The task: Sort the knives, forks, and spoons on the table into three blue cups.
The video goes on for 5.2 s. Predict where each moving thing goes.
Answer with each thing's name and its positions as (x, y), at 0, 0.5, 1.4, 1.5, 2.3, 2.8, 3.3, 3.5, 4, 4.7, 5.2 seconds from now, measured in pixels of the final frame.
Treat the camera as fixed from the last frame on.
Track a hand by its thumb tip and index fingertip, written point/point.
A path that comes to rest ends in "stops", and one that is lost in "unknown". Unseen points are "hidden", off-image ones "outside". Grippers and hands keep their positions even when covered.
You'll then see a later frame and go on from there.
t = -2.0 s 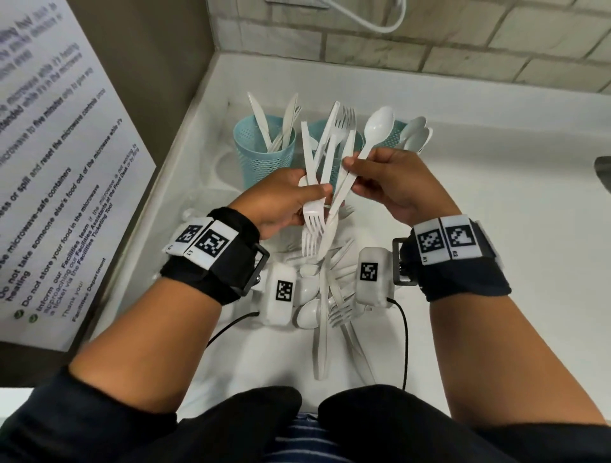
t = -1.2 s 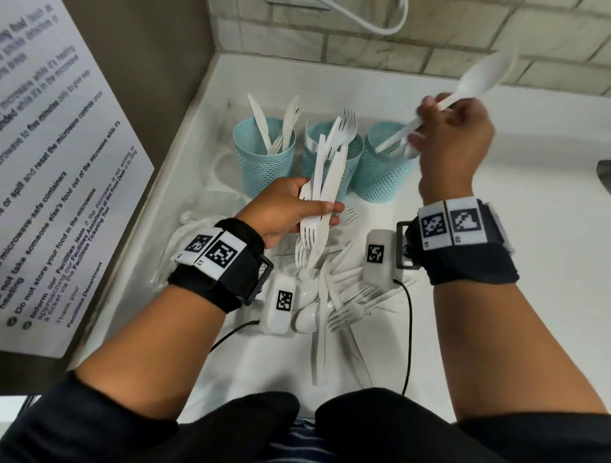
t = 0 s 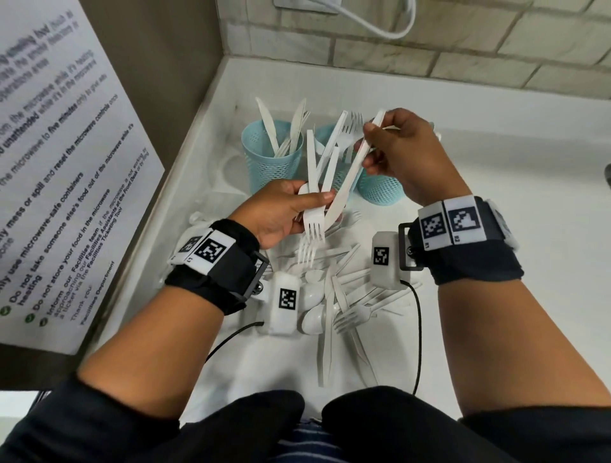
white plastic knife: (355, 170) (345, 210) (307, 91) (289, 130) hidden hidden hidden hidden hidden hidden hidden
white plastic fork: (327, 186) (327, 201) (265, 185) (266, 185) (332, 148) (334, 168) (354, 98) (320, 145) (352, 168) (349, 161) (348, 178)
bunch of white plastic forks: (313, 191) (313, 199) (254, 172) (254, 173) (290, 168) (295, 176) (308, 188) (313, 197) (320, 198) (349, 185) (335, 186)
left hand: (333, 195)/(338, 192) (332, 216)/(336, 202) (272, 173)/(278, 169) (271, 173)/(279, 168) (309, 170)/(325, 170) (318, 182)/(324, 182) (326, 189)/(328, 198) (330, 194)/(331, 206) (311, 197)/(323, 202) (306, 170)/(314, 170) (303, 155)/(274, 130)
right hand: (366, 123)/(374, 128) (358, 196)/(359, 192) (290, 118)/(296, 99) (287, 119)/(291, 99) (347, 91)/(362, 99) (325, 171)/(338, 150) (341, 136)/(338, 116) (324, 173)/(316, 157) (343, 188)/(349, 190) (361, 175)/(355, 182) (354, 197)/(345, 201)

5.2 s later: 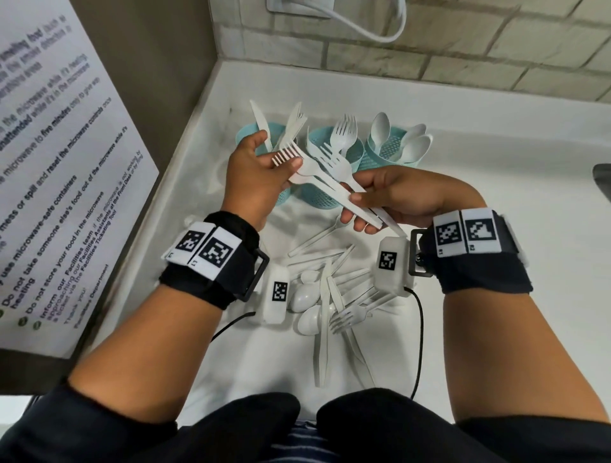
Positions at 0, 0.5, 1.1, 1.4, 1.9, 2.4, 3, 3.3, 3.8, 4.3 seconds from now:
white plastic fork: (342, 179) (342, 186) (348, 169) (394, 82) (345, 138) (327, 141) hidden hidden hidden hidden
bunch of white plastic forks: (329, 187) (335, 194) (348, 169) (394, 82) (344, 138) (330, 141) stops
bunch of white plastic knives: hidden hidden hidden hidden hidden hidden (319, 279) (314, 250) (309, 236) (306, 236)
left hand: (297, 156)/(268, 132) (309, 161)/(298, 137) (313, 161)/(299, 139) (308, 202)/(306, 196) (290, 253)/(271, 235) (346, 322)/(304, 235) (327, 311)/(306, 254) (319, 282)/(302, 250) (311, 275)/(298, 236) (310, 267)/(293, 231)
right hand: (348, 198)/(339, 202) (337, 176)/(321, 200) (340, 162)/(332, 170) (380, 83)/(388, 71) (343, 138)/(353, 121) (361, 206)/(382, 190) (373, 293)/(393, 263) (349, 269)/(376, 237) (338, 321)/(364, 300) (343, 306)/(356, 290)

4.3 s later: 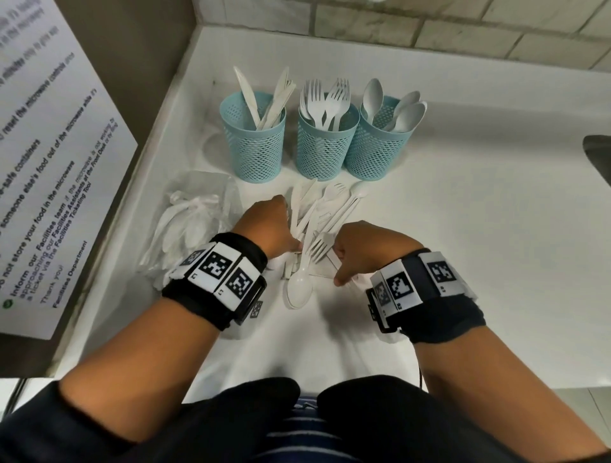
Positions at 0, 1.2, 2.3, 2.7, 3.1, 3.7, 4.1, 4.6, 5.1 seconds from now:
bunch of white plastic knives: (298, 212) (287, 201) (281, 195) (282, 190) (278, 192) (278, 193) (284, 190) (290, 183) (292, 184)
white plastic spoon: hidden hidden (285, 252) (287, 252) (312, 225) (322, 173) (335, 173) (309, 186) (307, 191)
white plastic fork: hidden hidden hidden hidden (322, 210) (343, 182) (345, 188) (330, 193) (330, 194)
white plastic knife: hidden (368, 197) (323, 211) (303, 229) (321, 201) (361, 179) (359, 178) (344, 192) (343, 193)
left hand: (303, 243)/(285, 207) (297, 221)/(292, 225) (279, 209)/(287, 205) (272, 205)/(281, 203) (277, 206)/(283, 202) (287, 204)/(301, 195) (291, 202)/(304, 199) (306, 188)/(318, 182) (314, 180)/(312, 176)
right hand: (337, 281)/(351, 264) (365, 220)/(364, 210) (325, 230)/(321, 221) (298, 249)/(305, 240) (325, 226)/(337, 220) (331, 194)/(322, 197) (327, 188)/(322, 193) (306, 195)/(304, 193) (306, 196)/(303, 191)

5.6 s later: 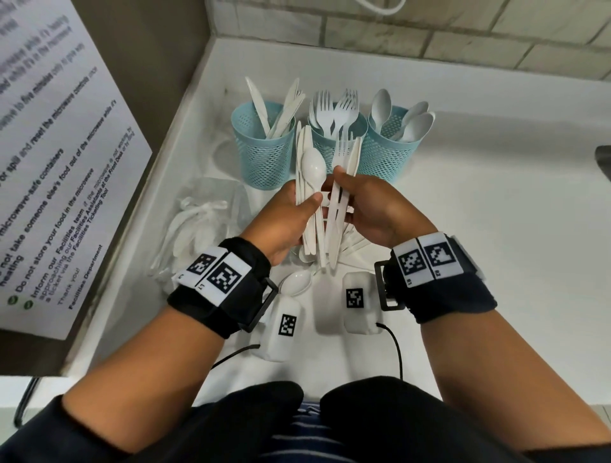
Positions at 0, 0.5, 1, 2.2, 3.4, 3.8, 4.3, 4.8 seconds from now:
bunch of white plastic knives: (305, 194) (300, 188) (305, 188) (302, 170) (300, 161) (308, 157) (308, 158) (305, 154)
white plastic spoon: (317, 199) (315, 193) (320, 196) (318, 182) (316, 166) (391, 106) (410, 122) (411, 118)
white plastic fork: (335, 196) (326, 183) (332, 190) (338, 180) (335, 169) (345, 163) (345, 163) (349, 144)
white plastic knife: (346, 200) (334, 207) (343, 194) (332, 191) (328, 181) (336, 175) (337, 174) (334, 171)
left hand: (321, 191)/(327, 183) (327, 203)/(329, 182) (332, 207)/(333, 189) (326, 204)/(323, 188) (322, 193)/(325, 177) (328, 191)/(333, 175) (329, 192)/(333, 174) (326, 186)/(329, 167)
right hand: (330, 168)/(311, 183) (325, 175)/(316, 197) (335, 164)/(330, 187) (334, 143)/(341, 152) (314, 103)/(330, 124) (443, 45)/(433, 67) (440, 82)/(438, 96) (346, 94)/(362, 67)

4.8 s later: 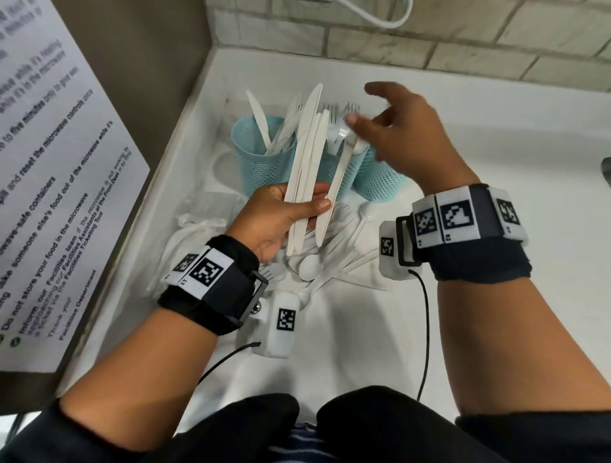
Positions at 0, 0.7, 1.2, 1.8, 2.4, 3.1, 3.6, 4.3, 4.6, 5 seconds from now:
bunch of white plastic knives: (305, 172) (295, 169) (301, 167) (247, 147) (277, 147) (276, 167) (276, 176) (285, 168) (310, 175) (337, 148)
white plastic fork: (351, 162) (358, 141) stops
white plastic knife: (335, 189) (325, 197) (343, 125) (387, 139) (337, 200) (346, 166) (355, 164) (350, 163) (345, 163) (343, 151)
left hand: (327, 205)/(331, 185) (313, 198)/(317, 185) (308, 164)/(327, 178) (273, 155)/(280, 157) (294, 157)/(305, 166) (284, 176)/(315, 187) (295, 186)/(315, 195) (276, 168)/(301, 198) (296, 191)/(314, 200) (304, 186)/(315, 207)
right hand: (349, 112)/(365, 84) (335, 189)/(343, 186) (315, 133)/(324, 146) (343, 168)/(344, 156) (310, 189)/(305, 231) (315, 151)/(307, 157) (313, 159)/(321, 168) (330, 135)/(316, 151) (309, 152)/(303, 168) (324, 133)/(312, 137)

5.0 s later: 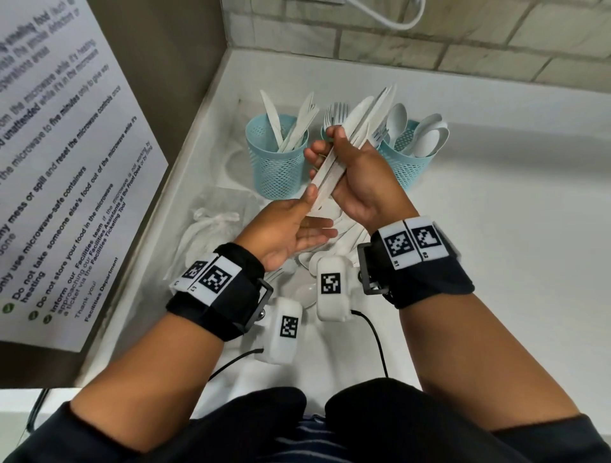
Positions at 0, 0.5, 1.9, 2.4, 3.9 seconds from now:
bunch of white plastic knives: (348, 145) (332, 153) (285, 123) stops
white plastic knife: (355, 148) (338, 153) hidden hidden hidden
bunch of white plastic forks: (296, 251) (296, 251) (296, 251) (314, 242) (304, 235)
white plastic spoon: (333, 252) (333, 252) (333, 252) (333, 252) (342, 193)
left hand: (316, 182)/(326, 203) (300, 182)/(310, 178) (331, 284)/(306, 228) (294, 252)/(295, 232) (308, 229)/(300, 241)
right hand: (336, 131)/(325, 134) (306, 152)/(301, 164) (375, 222)/(364, 203) (375, 251)/(359, 225) (362, 206)/(358, 210)

